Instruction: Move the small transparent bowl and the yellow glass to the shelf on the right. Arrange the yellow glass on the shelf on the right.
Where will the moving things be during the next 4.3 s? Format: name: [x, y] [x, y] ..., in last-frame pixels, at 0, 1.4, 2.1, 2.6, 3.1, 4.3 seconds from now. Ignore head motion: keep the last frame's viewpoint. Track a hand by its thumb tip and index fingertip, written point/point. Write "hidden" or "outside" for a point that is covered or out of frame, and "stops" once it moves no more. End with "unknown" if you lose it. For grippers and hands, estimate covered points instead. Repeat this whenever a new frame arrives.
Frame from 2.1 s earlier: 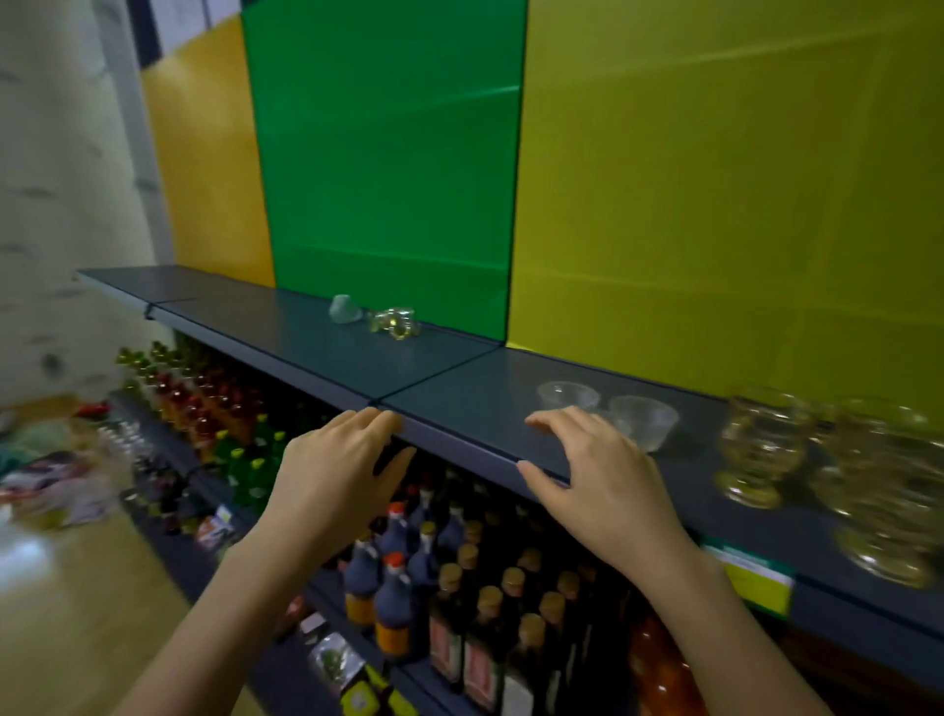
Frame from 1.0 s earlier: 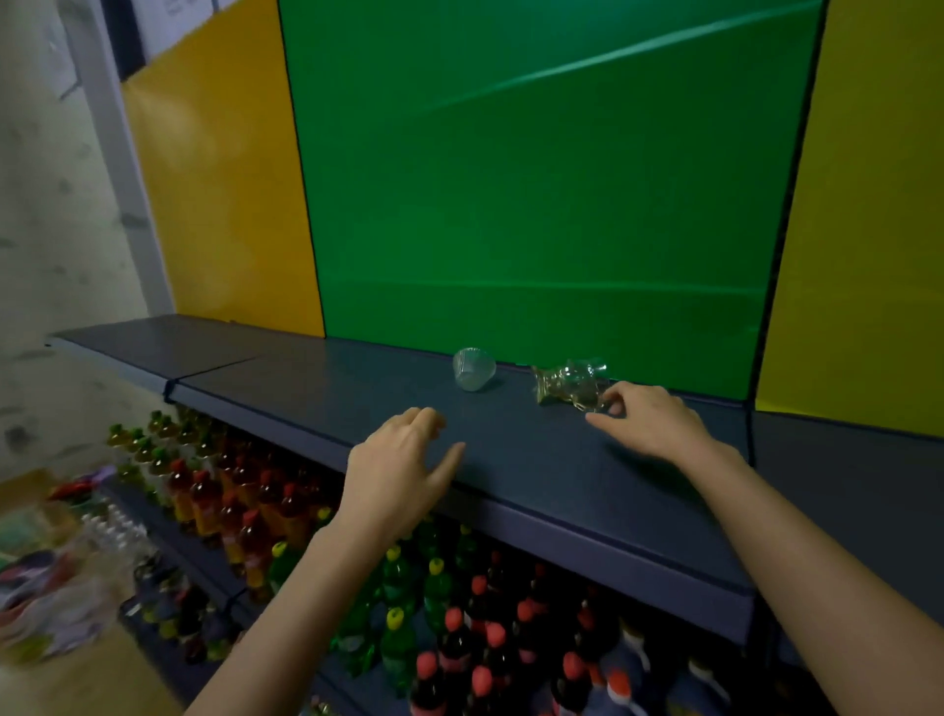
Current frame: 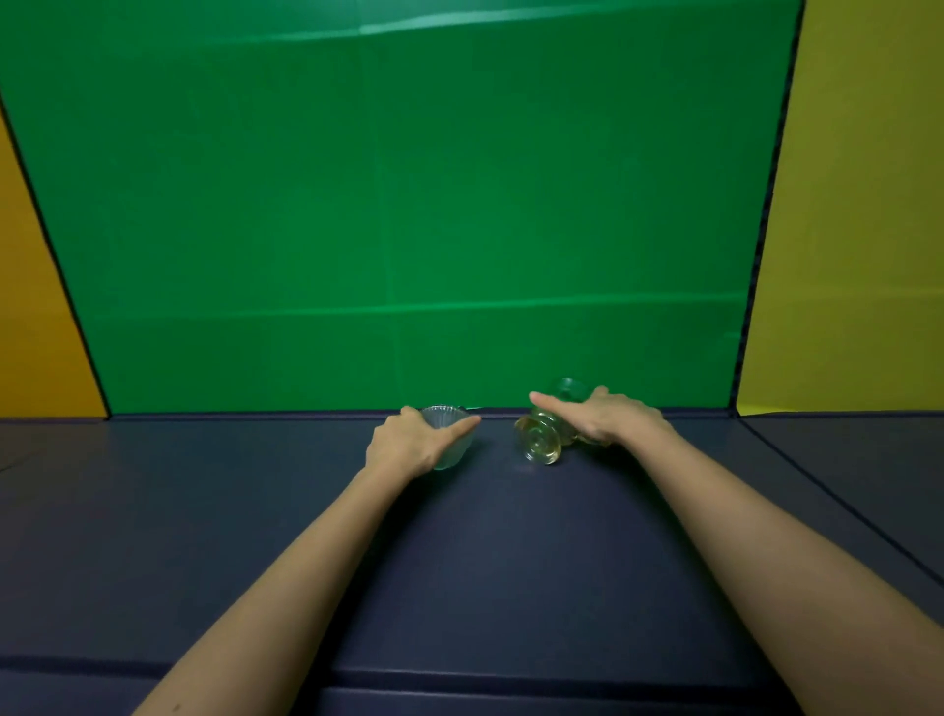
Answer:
small ribbed transparent bowl: [445, 435] outside outside outside outside outside
yellow footed glass mug: [552, 427] outside outside outside outside outside
left hand: [477, 414]/[417, 427] outside outside outside outside outside
right hand: [531, 393]/[598, 391] outside outside outside outside outside

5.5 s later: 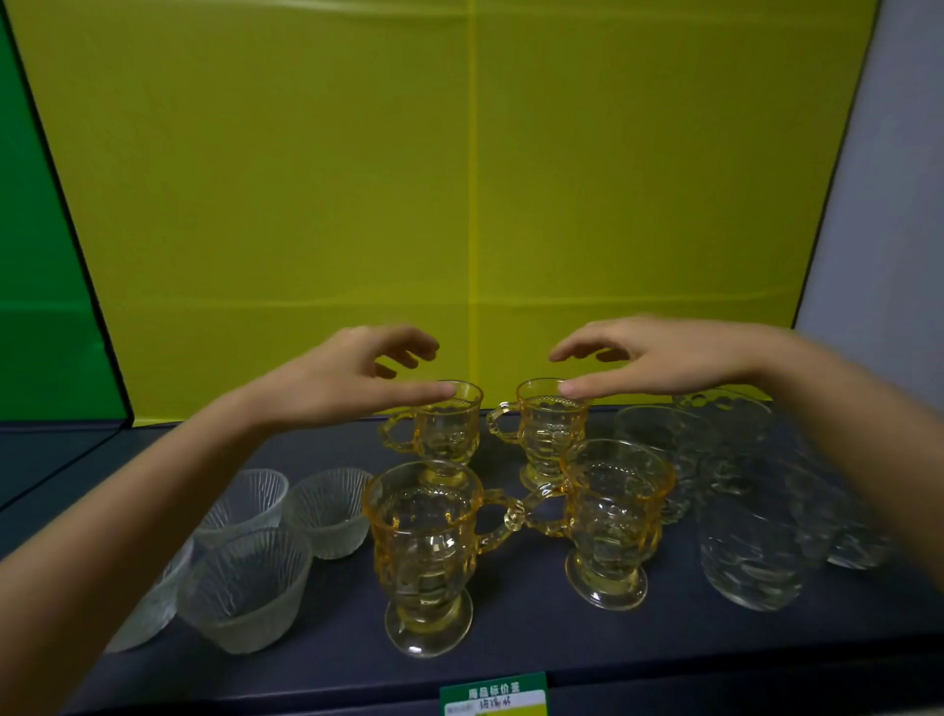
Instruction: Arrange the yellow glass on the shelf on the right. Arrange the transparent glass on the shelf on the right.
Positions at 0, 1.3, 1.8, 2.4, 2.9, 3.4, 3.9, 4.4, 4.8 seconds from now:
yellow footed glass mug: [425, 555] [425, 508] [445, 504] [457, 498] [464, 493] stops
yellow footed glass mug: [612, 520] [603, 496] [602, 493] [577, 488] [585, 487] stops
clear dimpled glass tumbler: [659, 461] [659, 461] [659, 461] [659, 461] [659, 461] [659, 461] [678, 439] [804, 437] [804, 437]
clear dimpled glass tumbler: [726, 441] [726, 441] [726, 441] [726, 441] [726, 441] [726, 441] [779, 428] outside outside
clear dimpled glass tumbler: [855, 520] [855, 520] [855, 520] [855, 520] [855, 520] [855, 520] [855, 520] [855, 520] [862, 499]
left hand: [459, 389]/[453, 352] [460, 494]/[446, 419] [465, 490]/[450, 419] [477, 487]/[465, 404] [579, 380]/[554, 337] [704, 450]/[676, 381] [698, 435]/[665, 382] [852, 412]/[755, 405] outside/[759, 442]
right hand: [552, 390]/[534, 357] [577, 483]/[547, 414] [579, 480]/[551, 410] [548, 471]/[539, 399] [687, 342]/[664, 334] [745, 425]/[703, 368] [766, 424]/[721, 374] [930, 408]/[839, 392] outside/[853, 417]

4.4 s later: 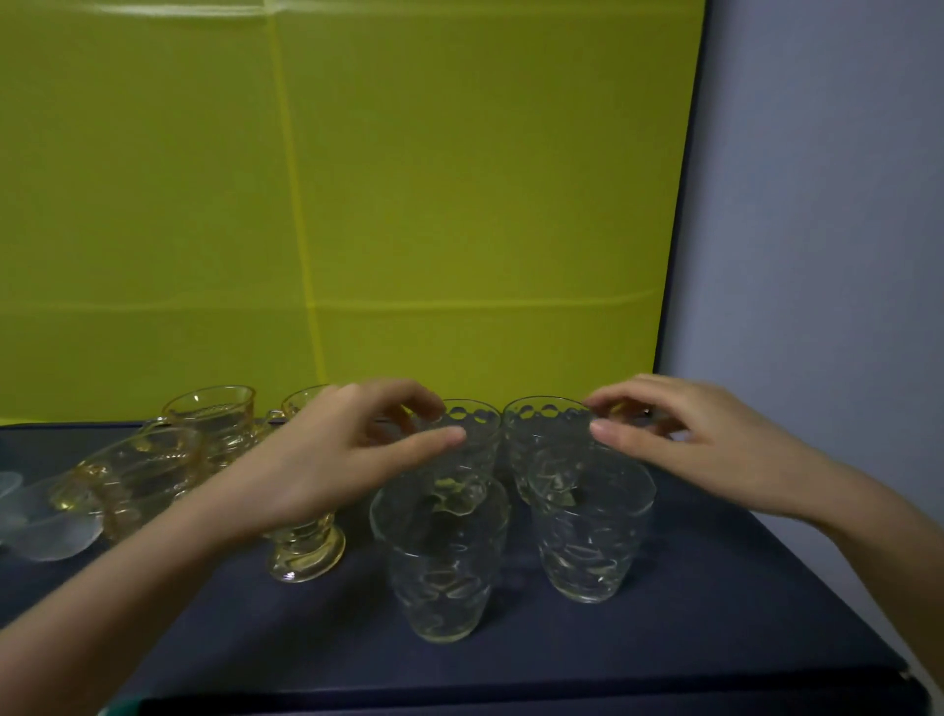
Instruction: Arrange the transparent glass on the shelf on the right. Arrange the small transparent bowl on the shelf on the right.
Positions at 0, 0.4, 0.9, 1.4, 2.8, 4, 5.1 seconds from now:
clear dimpled glass tumbler: [462, 452] [462, 452] [462, 452] [462, 452] [463, 507] [229, 524] [229, 524]
clear dimpled glass tumbler: [546, 443] [546, 443] [546, 443] [546, 443] [573, 517] hidden [175, 540]
clear dimpled glass tumbler: [441, 555] [441, 555] [446, 429] [461, 384] [461, 458] [183, 481] [183, 481]
clear dimpled glass tumbler: [590, 524] [590, 522] [597, 419] [558, 384] [572, 457] hidden [179, 485]
left hand: [477, 427]/[455, 417] [502, 611]/[445, 457] [500, 479]/[438, 340] [509, 389]/[428, 321] [510, 463]/[437, 390] outside outside
right hand: [593, 423]/[568, 404] [584, 573]/[583, 431] [590, 454]/[598, 338] [525, 393]/[571, 323] [553, 503]/[578, 385] outside outside

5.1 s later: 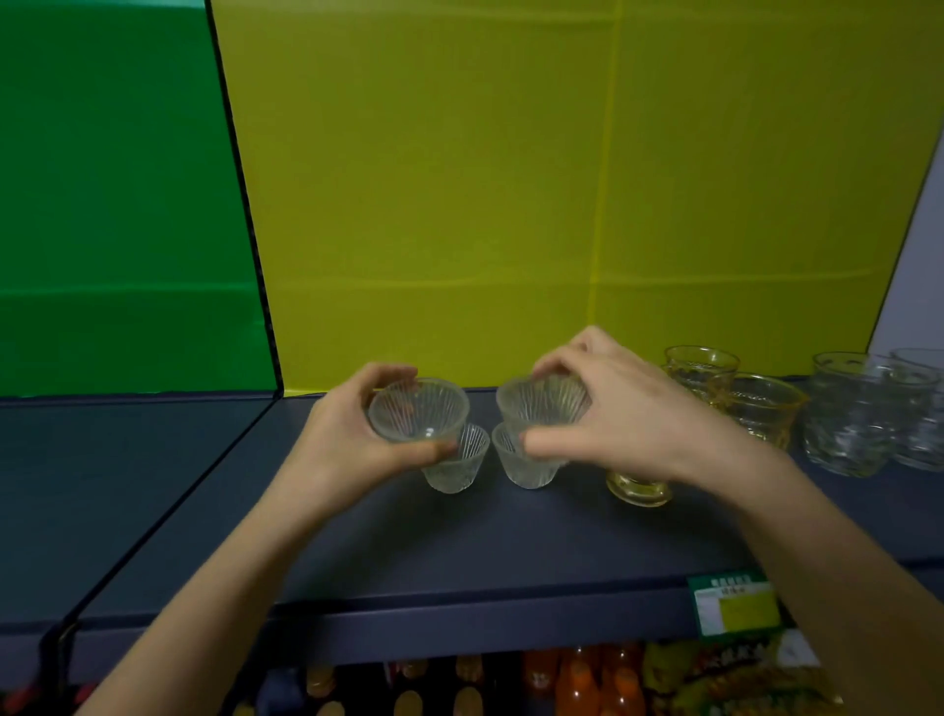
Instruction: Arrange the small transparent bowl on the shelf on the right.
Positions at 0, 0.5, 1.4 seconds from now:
small ribbed transparent bowl: [419, 416] [456, 435] [433, 437]
small ribbed transparent bowl: [454, 461] [454, 461] [432, 459]
small ribbed transparent bowl: [528, 458] [528, 458] [508, 458]
small ribbed transparent bowl: [541, 409] [534, 429] [507, 434]
left hand: [462, 453]/[429, 372] [492, 449]/[456, 389] [462, 468]/[430, 399]
right hand: [506, 443]/[514, 369] [505, 451]/[518, 389] [475, 458]/[496, 395]

